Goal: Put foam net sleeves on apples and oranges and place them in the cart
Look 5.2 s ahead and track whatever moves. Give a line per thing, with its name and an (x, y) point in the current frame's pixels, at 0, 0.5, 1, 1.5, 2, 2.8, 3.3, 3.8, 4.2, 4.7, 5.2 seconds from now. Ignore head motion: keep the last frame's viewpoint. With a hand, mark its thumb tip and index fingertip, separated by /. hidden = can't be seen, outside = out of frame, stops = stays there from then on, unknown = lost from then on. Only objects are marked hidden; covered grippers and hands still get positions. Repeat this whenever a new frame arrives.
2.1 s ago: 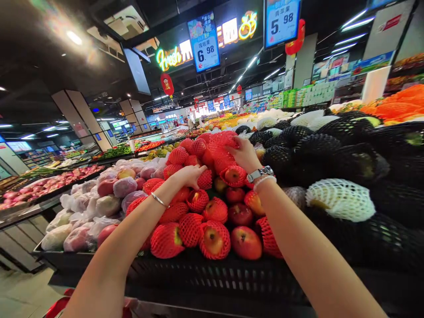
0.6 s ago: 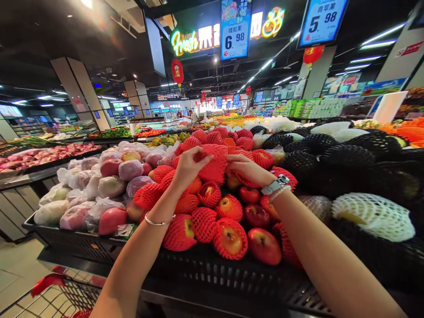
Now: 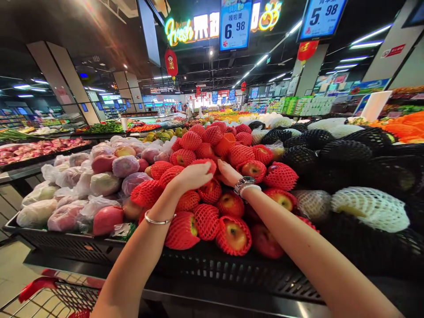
red foam net sleeve: (204, 168) (208, 183) (200, 150) (205, 152) (208, 143) (222, 158) (228, 162) (216, 157) (214, 152) (215, 148) (233, 138)
yellow-green apple: hidden hidden (228, 172) (230, 164) (235, 139) (233, 159) (228, 162) (215, 158) (213, 154) (214, 150) (235, 139)
left hand: (210, 174)/(210, 175) (210, 185)/(212, 188) (204, 146)/(201, 146) (208, 157)/(204, 147) (212, 151)/(203, 143) (220, 173)/(220, 150) (218, 177)/(223, 150) (210, 168)/(206, 146) (211, 166)/(205, 144) (217, 159)/(203, 141) (193, 141)/(198, 152)
right hand: (216, 176)/(215, 164) (219, 178)/(217, 170) (228, 172)/(224, 172) (222, 167)/(230, 161) (245, 136)/(237, 135) (234, 138)/(228, 151) (235, 137)/(226, 145) (223, 147)/(225, 147) (227, 147)/(231, 153) (223, 150)/(214, 150) (235, 141)/(232, 135)

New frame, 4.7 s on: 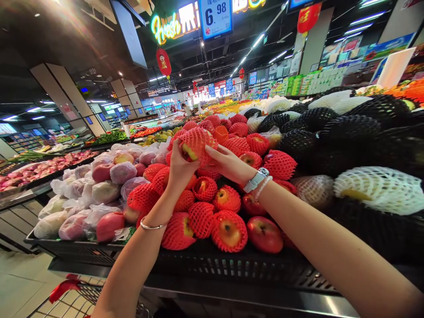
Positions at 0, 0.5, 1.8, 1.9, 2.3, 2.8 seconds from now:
red foam net sleeve: (199, 146) (216, 133) (204, 151) (204, 152) (212, 156) (208, 152)
yellow-green apple: (196, 148) (215, 134) (204, 155) (204, 157) (213, 154) (209, 149)
left hand: (203, 157)/(188, 140) (171, 142)/(180, 153) (183, 139)/(208, 146) (186, 140)/(207, 147) (224, 176)/(206, 136) (223, 170)/(200, 134)
right hand: (204, 146)/(198, 147) (216, 136)/(216, 129) (213, 140)/(220, 141) (213, 142)/(218, 142) (235, 135)/(212, 130) (232, 121)/(206, 120)

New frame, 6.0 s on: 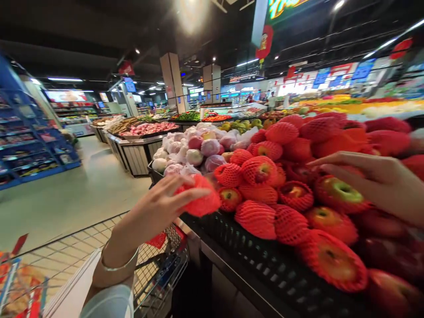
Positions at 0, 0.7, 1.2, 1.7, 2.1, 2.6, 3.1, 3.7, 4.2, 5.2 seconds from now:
red foam net sleeve: (199, 196) (369, 148) (357, 145) (334, 147) (357, 153) (369, 153) (369, 168) (371, 169) (374, 174) (376, 160)
dark red apple: (381, 224) (381, 224) (381, 224) (394, 250) (413, 220) outside outside (403, 170) (392, 175) (373, 158)
left hand: (184, 198)/(207, 192) (337, 125)/(340, 122) (355, 146)/(341, 142) (330, 152)/(326, 148) (328, 159)/(324, 161) (364, 165)/(356, 165) (335, 178)/(350, 178) (344, 183)/(360, 173) (336, 182)/(361, 174) (356, 178)/(344, 146)
right hand: (320, 167)/(310, 166) (393, 143)/(376, 135) (417, 148)/(401, 124) (405, 266)/(369, 228) (416, 248)/(385, 199) outside outside (417, 174)/(378, 159) (411, 179)/(394, 157) outside

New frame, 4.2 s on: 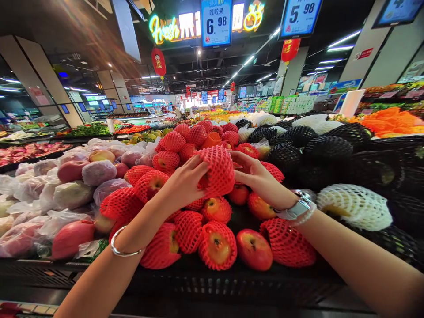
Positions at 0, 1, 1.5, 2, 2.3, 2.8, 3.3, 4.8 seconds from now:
red foam net sleeve: (216, 171) (212, 162) (213, 161) (225, 157) (219, 169) (209, 179) (210, 179) (195, 171)
dark red apple: (220, 171) (207, 163) (213, 161) (228, 156) (219, 169) (209, 179) (210, 179) (195, 169)
left hand: (205, 183)/(212, 173) (211, 176)/(199, 154) (214, 168)/(209, 157) (200, 155)/(196, 146) (197, 147)/(214, 153) (212, 161)/(215, 161) (207, 157)/(219, 166) (209, 183)/(183, 146)
right hand: (225, 173)/(220, 157) (229, 167)/(235, 167) (215, 177)/(227, 152) (218, 174)/(228, 140) (220, 175)/(224, 148) (208, 191)/(212, 152) (206, 193)/(204, 154) (202, 131)/(174, 139)

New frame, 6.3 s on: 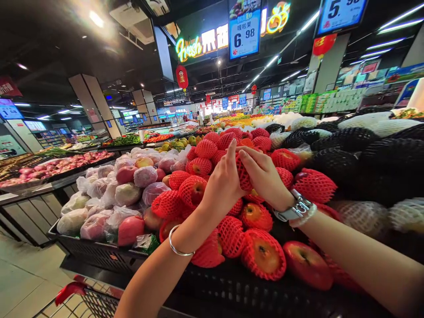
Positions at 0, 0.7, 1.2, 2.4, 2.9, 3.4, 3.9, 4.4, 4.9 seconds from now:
red foam net sleeve: hidden hidden hidden (257, 188) (257, 188) (256, 188) (241, 169) (254, 178) (245, 165)
yellow-green apple: hidden hidden hidden (257, 185) (257, 185) (256, 187) (238, 167) (249, 176) (239, 162)
red foam net sleeve: (244, 170) (242, 168) (241, 162) (288, 220) stops
dark red apple: (244, 170) (243, 168) (242, 161) (296, 219) stops
red-orange apple: (282, 202) (282, 202) (282, 202) hidden hidden hidden hidden (282, 185) (297, 156)
left hand: (250, 180)/(237, 141) (254, 180)/(231, 135) (248, 181)/(235, 148) (257, 195)/(261, 179) (255, 207)/(271, 197) (256, 201)/(249, 179) (244, 175)/(230, 161) (256, 186)/(244, 170) (243, 164)/(234, 157)
right hand: (236, 152)/(225, 155) (248, 150)/(231, 149) (233, 163)/(230, 134) (281, 194)/(267, 193) (282, 193)/(268, 189) (280, 190)/(264, 183) (275, 192)/(255, 174) (283, 191)/(269, 161) (307, 146)/(296, 136)

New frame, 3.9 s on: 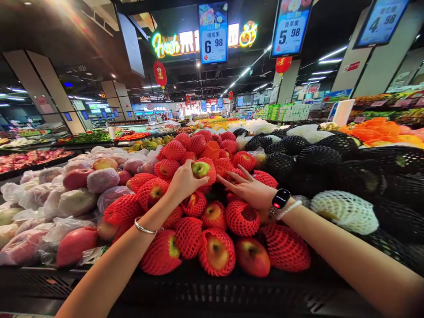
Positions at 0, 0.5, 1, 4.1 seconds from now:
red foam net sleeve: (204, 171) (214, 180) (205, 168) (208, 142)
yellow-green apple: (201, 170) (210, 179) (201, 165) (206, 140)
red-orange apple: hidden (236, 186) (250, 159) (255, 113)
left hand: (207, 177)/(196, 164) (217, 188)/(208, 172) (204, 167)/(199, 160) unknown
right hand: (234, 192)/(218, 176) (237, 192)/(228, 164) (254, 151)/(248, 142) (266, 166)/(262, 155)

